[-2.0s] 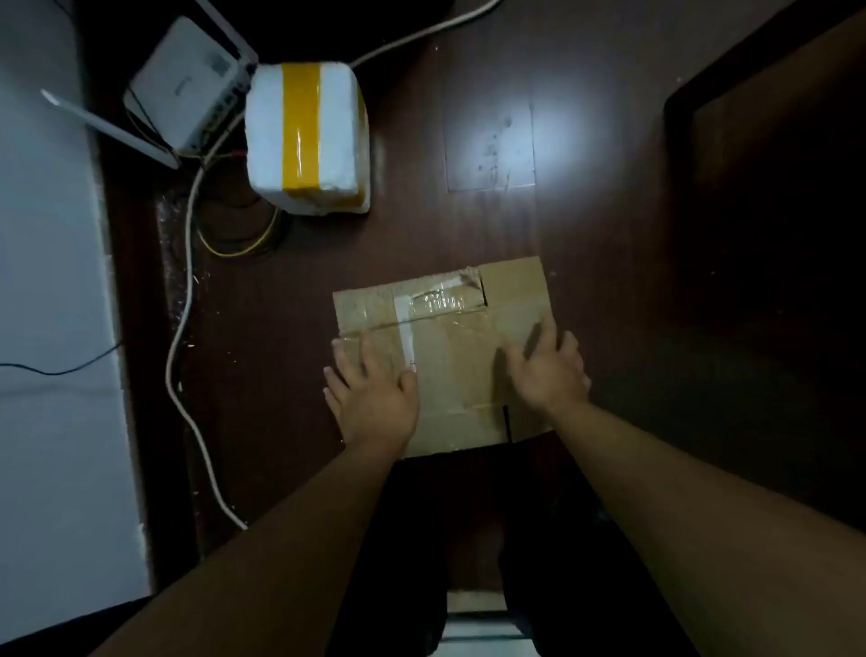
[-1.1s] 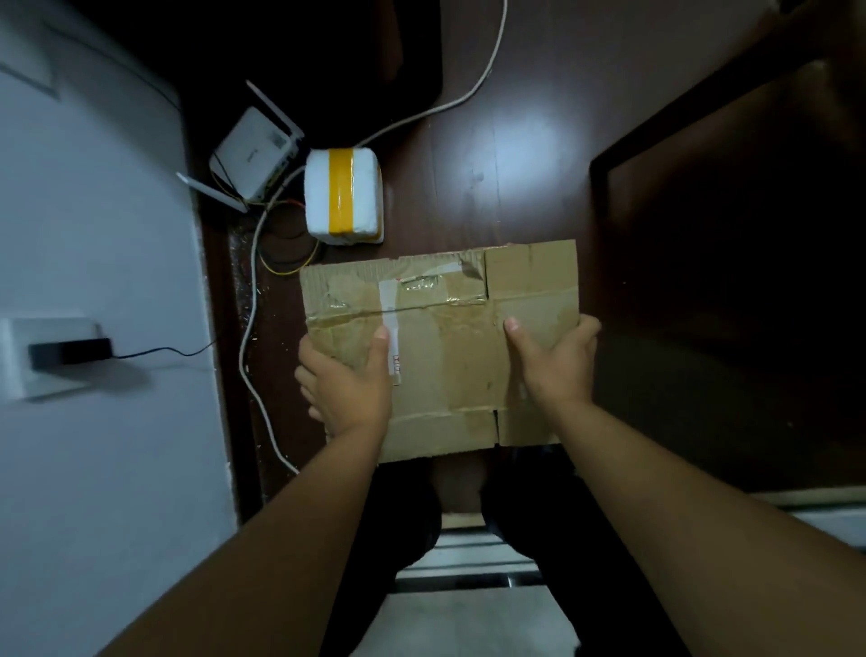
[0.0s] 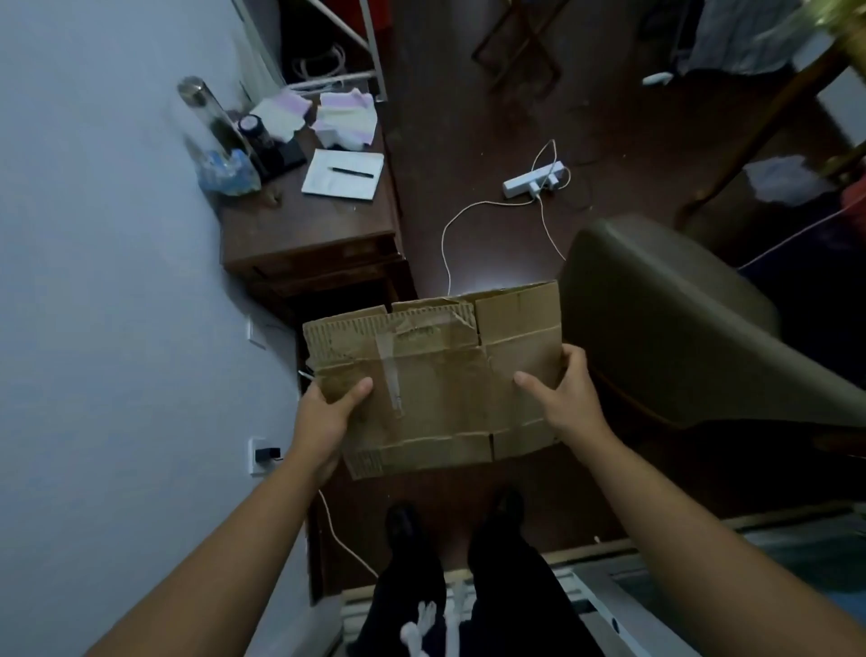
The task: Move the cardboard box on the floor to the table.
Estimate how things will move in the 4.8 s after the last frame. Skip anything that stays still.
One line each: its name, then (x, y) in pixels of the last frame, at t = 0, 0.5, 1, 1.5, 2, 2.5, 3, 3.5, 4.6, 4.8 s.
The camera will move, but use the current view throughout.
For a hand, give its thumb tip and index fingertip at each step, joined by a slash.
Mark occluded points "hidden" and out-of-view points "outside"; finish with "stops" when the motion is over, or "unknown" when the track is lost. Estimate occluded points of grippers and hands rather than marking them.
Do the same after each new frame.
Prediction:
plain brown cardboard box: (440, 379) (468, 317) (456, 225) (458, 118) (501, 54) (532, 28) outside outside outside outside
left hand: (373, 384)/(359, 372) (396, 325)/(367, 312) (393, 219)/(364, 214) (401, 122)/(379, 113) (453, 44)/(426, 36) (491, 13)/outside outside outside outside outside
right hand: (516, 374)/(549, 343) (541, 317)/(577, 302) (517, 225)/(553, 210) (516, 119)/(555, 111) (557, 53)/(590, 49) (588, 17)/(609, 10) outside outside outside outside

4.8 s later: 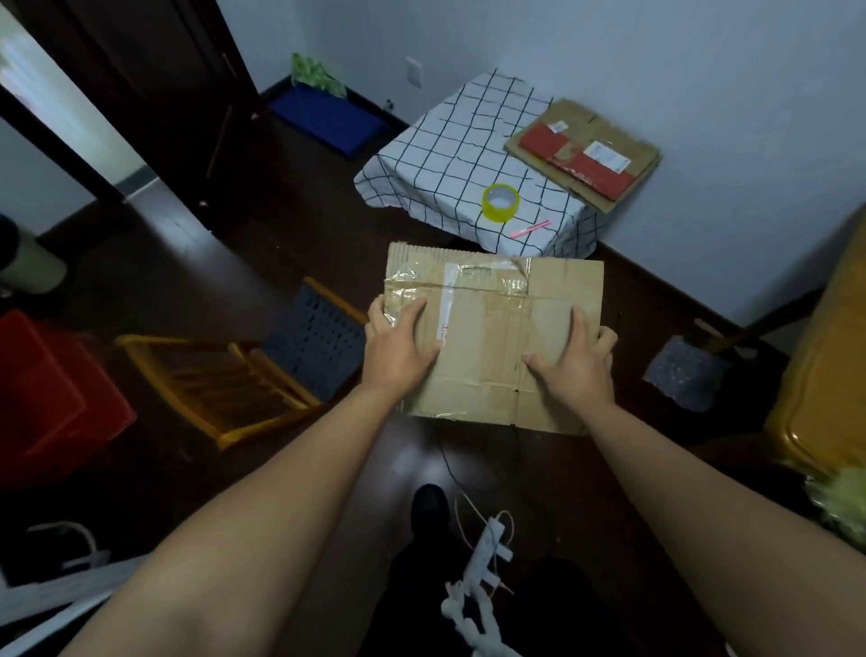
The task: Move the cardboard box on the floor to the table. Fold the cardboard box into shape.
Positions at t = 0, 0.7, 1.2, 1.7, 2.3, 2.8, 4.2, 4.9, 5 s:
plain brown cardboard box: (492, 339) (518, 213) (537, 143) (525, 87) (482, 76) (478, 100) (471, 139) (427, 140) (428, 139)
left hand: (440, 341)/(420, 297) (474, 213)/(460, 173) (499, 139)/(488, 103) (492, 78)/(485, 45) (453, 65)/(463, 40) (458, 89)/(456, 59) (464, 121)/(454, 103) (415, 123)/(397, 91) (416, 122)/(397, 89)
right hand: (527, 353)/(577, 305) (549, 228)/(597, 189) (562, 160)/(602, 131) (547, 106)/(591, 79) (496, 90)/(539, 86) (495, 111)/(532, 112) (484, 140)/(511, 137) (437, 143)/(473, 138) (436, 142)/(474, 137)

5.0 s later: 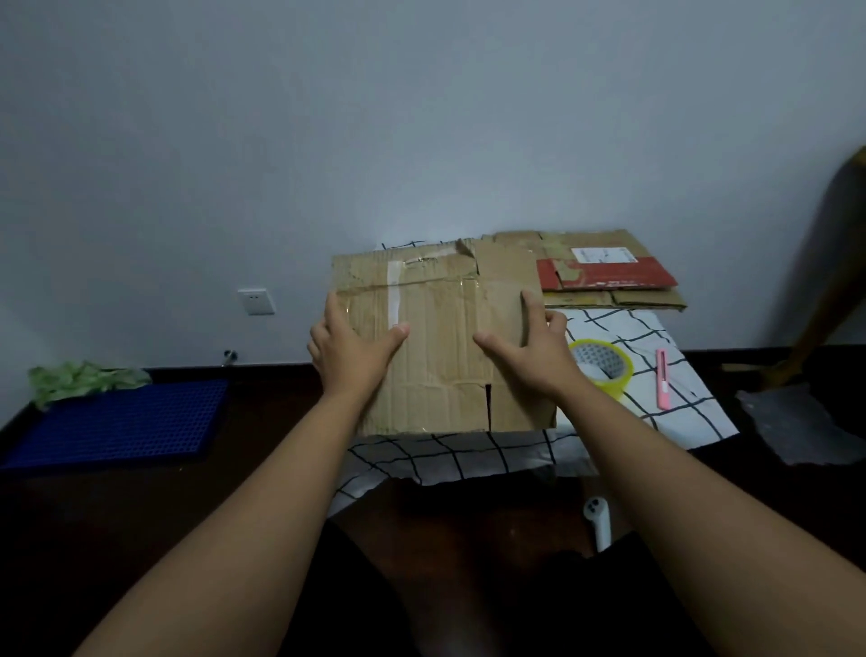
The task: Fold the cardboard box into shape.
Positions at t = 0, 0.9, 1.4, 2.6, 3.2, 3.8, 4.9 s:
plain brown cardboard box: (444, 339) (441, 289) (438, 285) (438, 301) (441, 312) (442, 301) (451, 315)
left hand: (407, 324)/(329, 292) (400, 263)/(370, 256) (371, 262)/(380, 263) (383, 268)/(367, 203) (387, 268)/(393, 253) (399, 252)/(393, 236) (418, 247)/(434, 240)
right hand: (478, 333)/(523, 292) (468, 300)/(510, 242) (480, 289)/(495, 243) (490, 282)/(520, 212) (488, 267)/(484, 252) (497, 261)/(488, 246) (417, 270)/(445, 243)

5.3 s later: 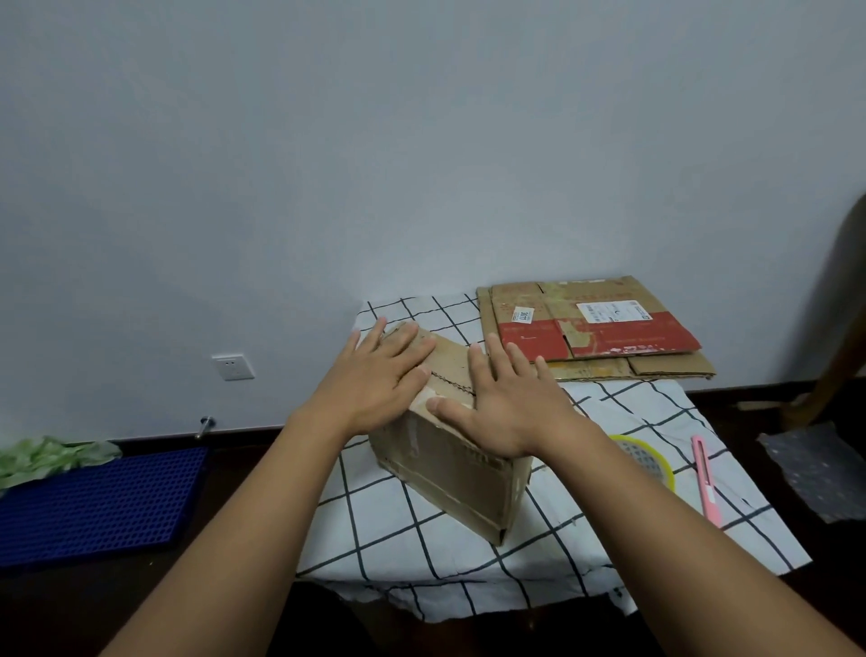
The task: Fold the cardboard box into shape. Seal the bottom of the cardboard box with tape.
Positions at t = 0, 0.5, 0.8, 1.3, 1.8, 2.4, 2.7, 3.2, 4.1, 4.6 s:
plain brown cardboard box: (453, 433) (451, 425) (449, 422) (453, 413) (457, 413) (487, 414) (485, 405) (495, 431) (476, 427) (476, 423)
yellow tape roll: (636, 465) (636, 465) (636, 465) (636, 465) (636, 465) (636, 477) (628, 412) (588, 294) (530, 324) (526, 318)
left hand: (425, 363)/(436, 332) (411, 358)/(372, 315) (420, 351)/(373, 318) (454, 350)/(453, 338) (508, 362)/(456, 346) (536, 385)/(488, 343) (523, 398)/(499, 339) (504, 425)/(518, 359) (483, 354)/(474, 344) (473, 344)/(468, 348)
right hand: (431, 398)/(472, 343) (471, 371)/(486, 336) (482, 382)/(472, 347) (466, 401)/(481, 365) (516, 407)/(490, 371) (609, 494)/(617, 504) (604, 424)/(616, 430) (547, 327)/(547, 306) (500, 363)/(502, 348) (501, 365)/(501, 343)

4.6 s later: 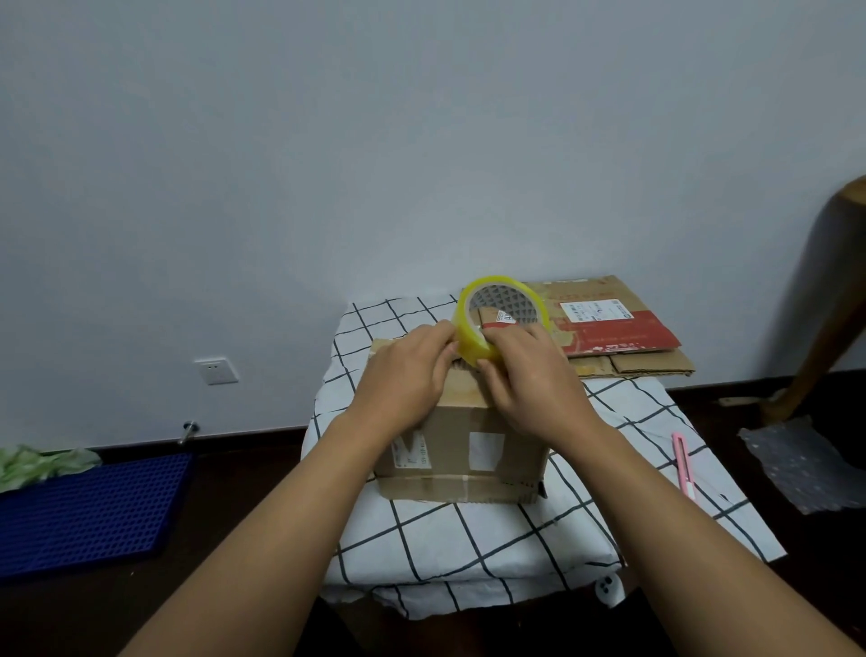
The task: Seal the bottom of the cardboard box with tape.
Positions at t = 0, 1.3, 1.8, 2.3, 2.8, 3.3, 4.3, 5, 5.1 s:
yellow tape roll: (503, 317) (476, 291) (467, 314) (472, 327) (464, 332) stops
left hand: (453, 344)/(449, 348) (400, 309)/(415, 308) (407, 314)/(424, 313) (391, 319)/(409, 319) (400, 337)/(396, 338) (335, 337)/(344, 324) (338, 366)/(343, 355) (363, 386)/(359, 377) (365, 394)/(358, 382)
right hand: (482, 364)/(481, 343) (472, 349)/(474, 337) (481, 340)/(487, 347) (497, 324)/(503, 315) (485, 330)/(497, 312) (487, 332)/(492, 298) (497, 326)/(493, 319) stops

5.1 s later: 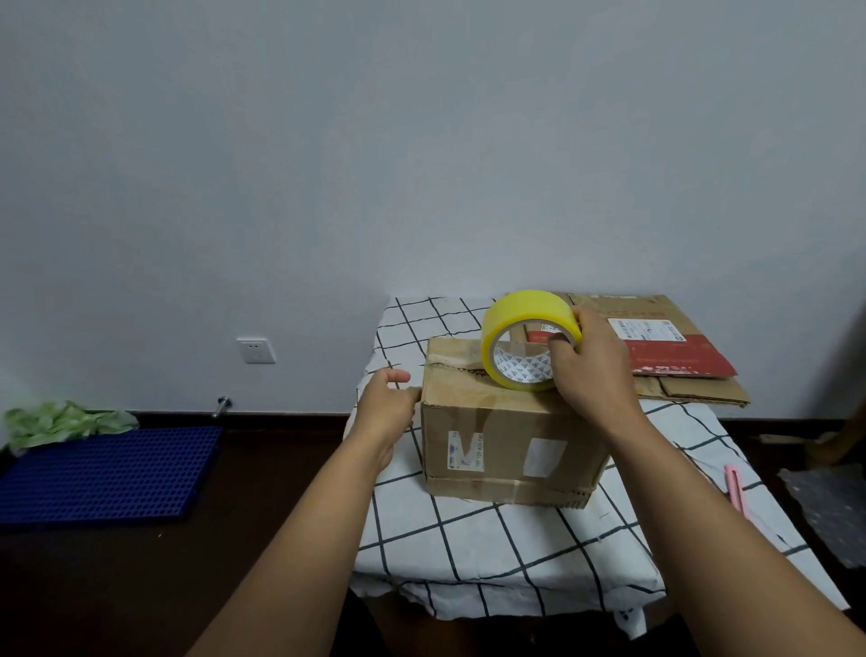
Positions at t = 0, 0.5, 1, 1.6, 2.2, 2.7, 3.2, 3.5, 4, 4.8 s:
plain brown cardboard box: (513, 424) (515, 424) (507, 420) (505, 420) (507, 419) (493, 409) (495, 406) stops
yellow tape roll: (530, 339) (528, 338) (519, 335) (551, 338) (544, 336) (551, 325) (579, 326) (570, 329) (577, 332) (592, 330)
left hand: (418, 389)/(411, 376) (467, 391)/(438, 346) (455, 371)/(453, 325) (468, 371)/(458, 330) (492, 374)/(467, 341) (484, 350)/(471, 316) (477, 352)/(471, 326) (486, 355)/(485, 328) (510, 363)/(493, 332) (556, 379)/(526, 331)
right hand: (557, 334)/(558, 324) (552, 342)/(557, 329) (524, 362)/(549, 334) (564, 349)/(575, 313) (557, 356)/(573, 339) (571, 340)/(585, 327) (591, 335)/(608, 315) (577, 357)/(593, 335) (594, 354)/(605, 343) (607, 348)/(624, 330)

